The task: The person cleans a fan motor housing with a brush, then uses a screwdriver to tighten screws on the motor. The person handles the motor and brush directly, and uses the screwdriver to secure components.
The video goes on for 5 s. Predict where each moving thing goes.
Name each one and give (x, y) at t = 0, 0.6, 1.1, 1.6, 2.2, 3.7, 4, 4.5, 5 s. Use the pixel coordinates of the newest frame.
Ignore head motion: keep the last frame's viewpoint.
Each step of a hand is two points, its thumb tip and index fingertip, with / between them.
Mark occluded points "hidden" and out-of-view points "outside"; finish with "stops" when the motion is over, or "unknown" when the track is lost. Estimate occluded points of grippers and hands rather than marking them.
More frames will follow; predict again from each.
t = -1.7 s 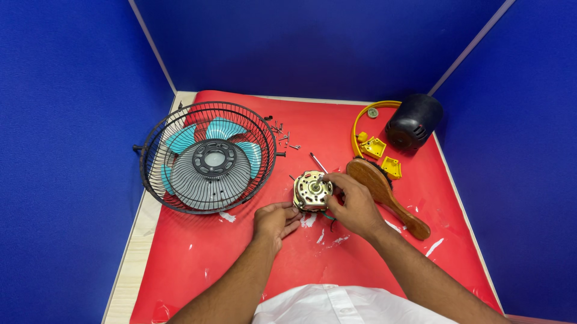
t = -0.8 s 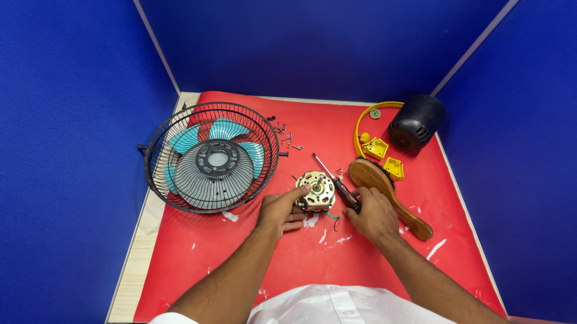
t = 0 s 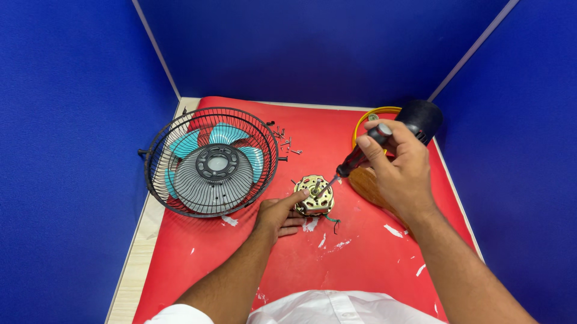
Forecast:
black and red screwdriver: (352, 162) (321, 178) (318, 177) (310, 175) (306, 179) stops
right hand: (362, 140)/(365, 127) (318, 169)/(322, 149) (315, 166)/(318, 135) (314, 166)/(311, 136) (307, 172)/(304, 140) (302, 177)/(304, 142) (301, 174)/(304, 143) (303, 168)/(309, 143) (302, 172)/(304, 140)

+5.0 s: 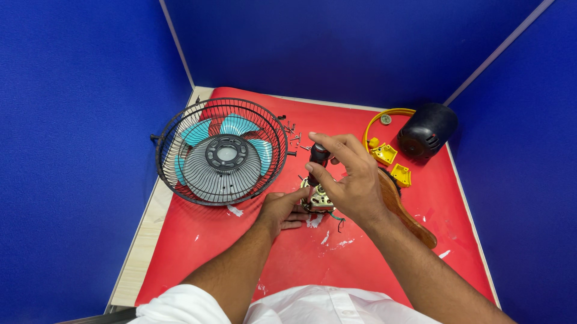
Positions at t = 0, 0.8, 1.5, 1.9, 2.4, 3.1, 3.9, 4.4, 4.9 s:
right hand: (311, 168)/(315, 135) (317, 167)/(317, 135) (324, 164)/(324, 130) (322, 164)/(321, 131) (316, 167)/(317, 137) (324, 169)/(323, 133) (319, 170)/(318, 138) stops

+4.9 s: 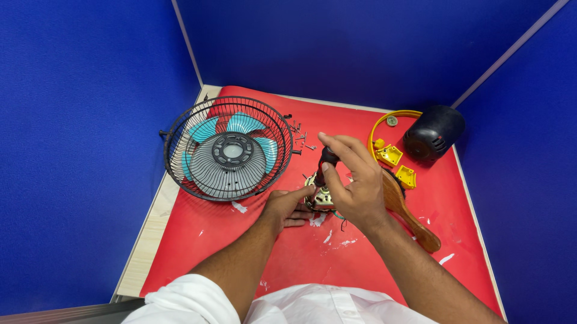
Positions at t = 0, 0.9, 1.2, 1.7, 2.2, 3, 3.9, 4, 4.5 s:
right hand: (325, 166)/(322, 137) (328, 171)/(323, 137) (319, 173)/(318, 141) (321, 174)/(318, 141) (314, 176)/(312, 140) (319, 174)/(323, 139) (324, 174)/(325, 142) stops

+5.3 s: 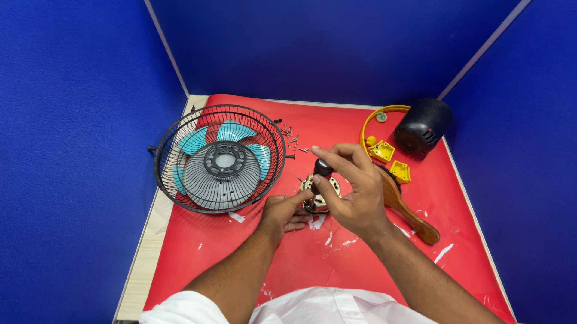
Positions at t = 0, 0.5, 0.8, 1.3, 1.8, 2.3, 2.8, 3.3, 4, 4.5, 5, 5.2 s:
right hand: (317, 180)/(315, 149) (313, 180)/(314, 148) (319, 179)/(319, 147) (319, 181)/(324, 147) (324, 177)/(324, 145) (324, 176)/(321, 145) (316, 175)/(318, 146) (316, 177)/(318, 149) (324, 176)/(320, 149) (318, 177)/(318, 153) (319, 174)/(320, 150) (326, 172)/(319, 146)

